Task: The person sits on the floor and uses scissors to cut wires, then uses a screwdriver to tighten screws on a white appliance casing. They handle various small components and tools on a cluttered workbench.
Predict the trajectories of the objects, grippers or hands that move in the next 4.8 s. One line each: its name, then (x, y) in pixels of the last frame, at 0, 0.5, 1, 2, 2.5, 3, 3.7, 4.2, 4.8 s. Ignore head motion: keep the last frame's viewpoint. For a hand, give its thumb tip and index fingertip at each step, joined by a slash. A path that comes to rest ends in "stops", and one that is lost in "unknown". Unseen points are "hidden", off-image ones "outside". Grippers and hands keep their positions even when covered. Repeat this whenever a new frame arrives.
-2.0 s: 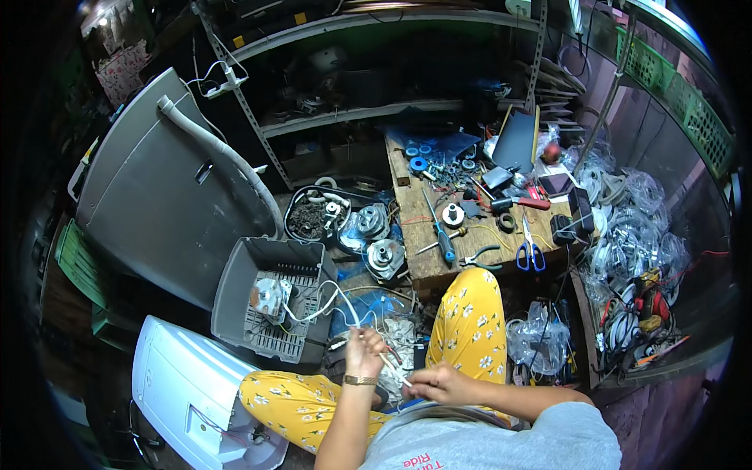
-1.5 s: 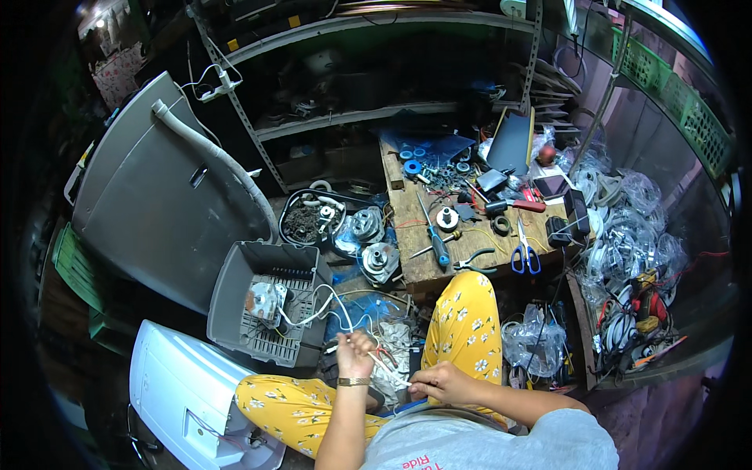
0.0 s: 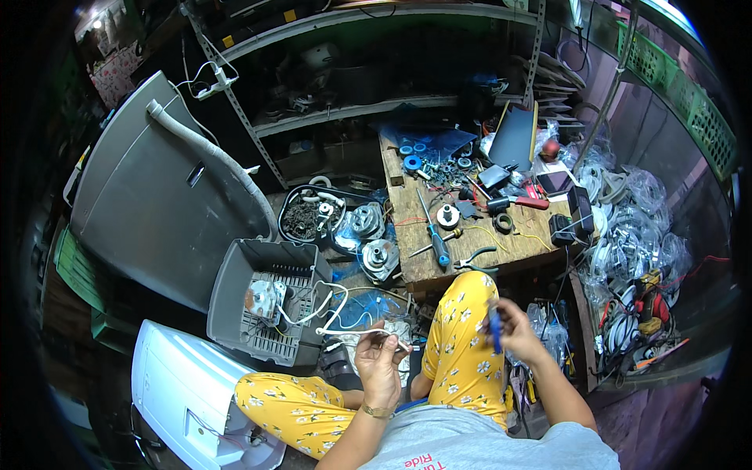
blue-handled scissors: (495, 325) (431, 364) (429, 364) (438, 364) (443, 361) (455, 361) (502, 243) stops
white electrical cable: (327, 330) (321, 369) (331, 372) (338, 373) (336, 367) (337, 361) (343, 331) (338, 338) (327, 339)
left hand: (392, 337)/(382, 323) (377, 343)/(366, 335) (379, 344)/(368, 337) (383, 354)/(380, 347) (381, 348)/(384, 344) (390, 342)/(392, 345) (390, 336)/(396, 331) (385, 349)/(387, 347) (383, 350)/(379, 353)
right hand: (487, 338)/(490, 304) (437, 384)/(442, 359) (440, 379)/(440, 360) (449, 373)/(443, 355) (459, 372)/(448, 355) (463, 370)/(455, 354) (417, 347)/(404, 337) (408, 365)/(406, 360) (401, 371)/(396, 365)

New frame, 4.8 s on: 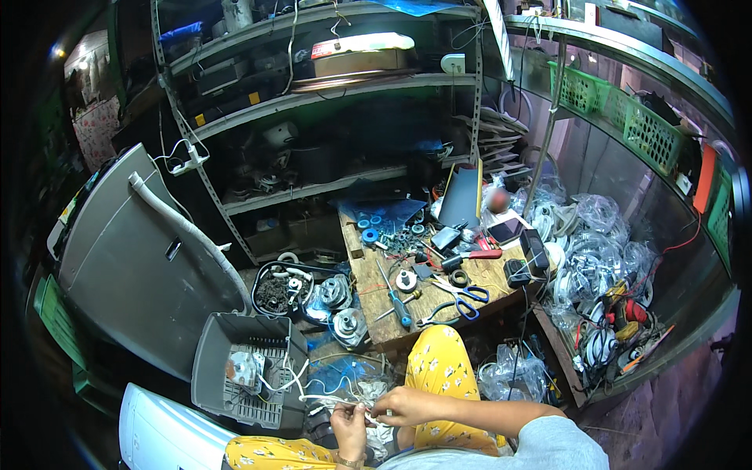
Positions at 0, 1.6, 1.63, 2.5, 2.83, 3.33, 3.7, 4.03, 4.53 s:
white electrical cable: (308, 397) (324, 388) (325, 388) (298, 395) (300, 403) (296, 382) (287, 377) (291, 373) (292, 386)
left hand: (362, 403)/(359, 407) (279, 396)/(278, 391) (286, 397)/(284, 393) (330, 403)/(331, 402) (330, 407)/(329, 405) (268, 370)/(276, 372) (317, 375)/(320, 379) (304, 375)/(310, 376) (344, 390)/(342, 391)
right hand: (381, 419)/(375, 415) (352, 407)/(359, 405) (351, 407)/(357, 403) (341, 407)/(344, 404) (343, 412)/(344, 406) (370, 438)/(364, 430) (348, 392)/(331, 378) (349, 399)/(343, 394) (355, 386)/(347, 378)

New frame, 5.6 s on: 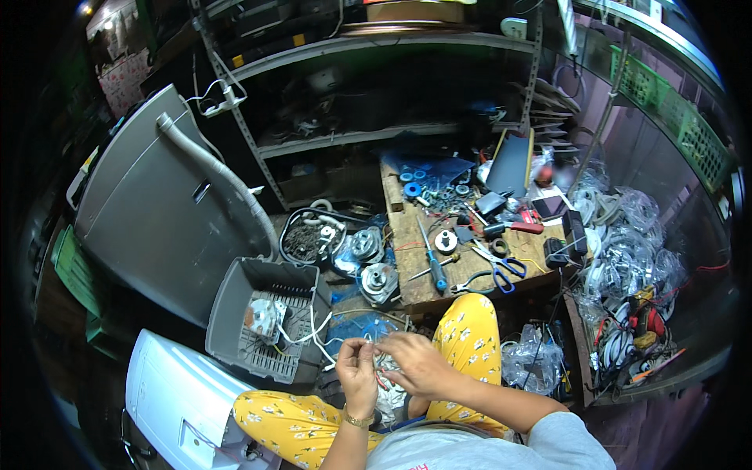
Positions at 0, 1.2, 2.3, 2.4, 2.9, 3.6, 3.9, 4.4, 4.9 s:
blue-handled scissors: (497, 263) (497, 263) (423, 363) (425, 363) (424, 364) (422, 357) (412, 356) (421, 358) (427, 352)
white electrical cable: (323, 349) (353, 345) (337, 338) (337, 338) (338, 338) (341, 334) (339, 337) (345, 344) (355, 336)
left hand: (367, 343)/(368, 346) (388, 351)/(383, 353) (390, 353)/(382, 348) (392, 354)/(382, 347) (394, 360)/(386, 354) (388, 352)/(386, 354) (391, 358)/(387, 356) (402, 372)/(398, 367) (399, 359)/(398, 362)
right hand: (389, 373)/(384, 349) (506, 279)/(508, 263) (421, 385)/(423, 357) (421, 382)/(423, 356) (424, 382)/(424, 358) (410, 372)/(413, 346) (400, 373)/(404, 350) (411, 366)/(412, 342) (417, 371)/(421, 342)

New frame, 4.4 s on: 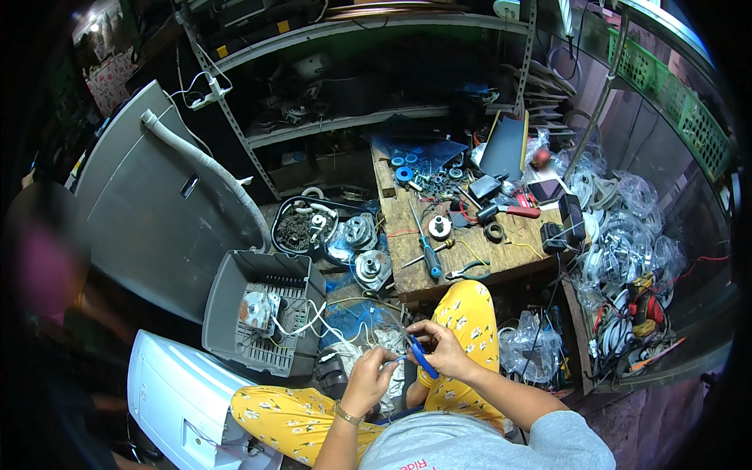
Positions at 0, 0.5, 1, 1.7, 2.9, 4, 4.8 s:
blue-handled scissors: (416, 349) (422, 343) (421, 364) (420, 361) (424, 366) (424, 354) (409, 368)
left hand: (397, 363)/(393, 358) (394, 351)/(392, 354) (387, 352)/(389, 345) (389, 353)/(387, 354) (392, 368)/(405, 363) (383, 351)/(382, 351) (378, 359)/(371, 357)
right hand: (406, 357)/(406, 332) (412, 363)/(416, 332) (413, 382)/(419, 354) (424, 371)/(420, 352) (437, 373)/(426, 356) (419, 372)/(426, 342) (405, 384)/(406, 357)

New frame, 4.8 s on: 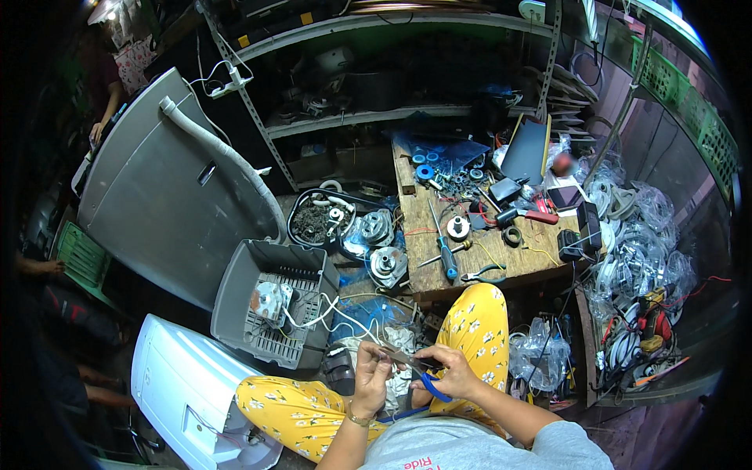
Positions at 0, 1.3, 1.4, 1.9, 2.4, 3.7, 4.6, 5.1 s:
blue-handled scissors: (419, 369) (422, 369) (420, 368) (462, 322) (515, 268) (509, 260) stops
white electrical cable: (355, 325) (355, 328) (353, 327) (348, 325) (340, 333) (343, 335) (344, 346) (340, 343)
left hand: (389, 358)/(382, 355) (408, 367)/(399, 362) (409, 364)/(399, 359) (385, 351)/(377, 348) (329, 365)/(332, 366) (352, 379)/(354, 378) (373, 362)/(384, 364) (369, 359)/(380, 359)
right hand: (413, 384)/(416, 357) (423, 381)/(423, 357) (418, 382)/(422, 357) (452, 331)/(463, 308) (522, 277)/(524, 266) (371, 329)/(374, 325) (431, 380)/(429, 369) (406, 366)/(405, 362)

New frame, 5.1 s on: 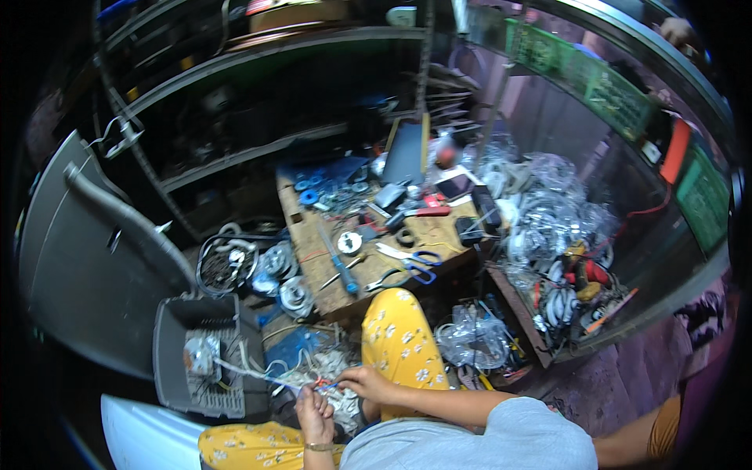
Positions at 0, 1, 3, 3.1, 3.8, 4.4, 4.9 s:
white electrical cable: (273, 378) (287, 374) (280, 378) (280, 378) (278, 378) (278, 376) (273, 374)
left hand: (304, 387)/(314, 384) (342, 389)/(343, 392) (335, 395)/(334, 392) (335, 395)/(334, 392) (331, 393)/(332, 392) (331, 393)/(330, 391) (315, 388)/(314, 389)

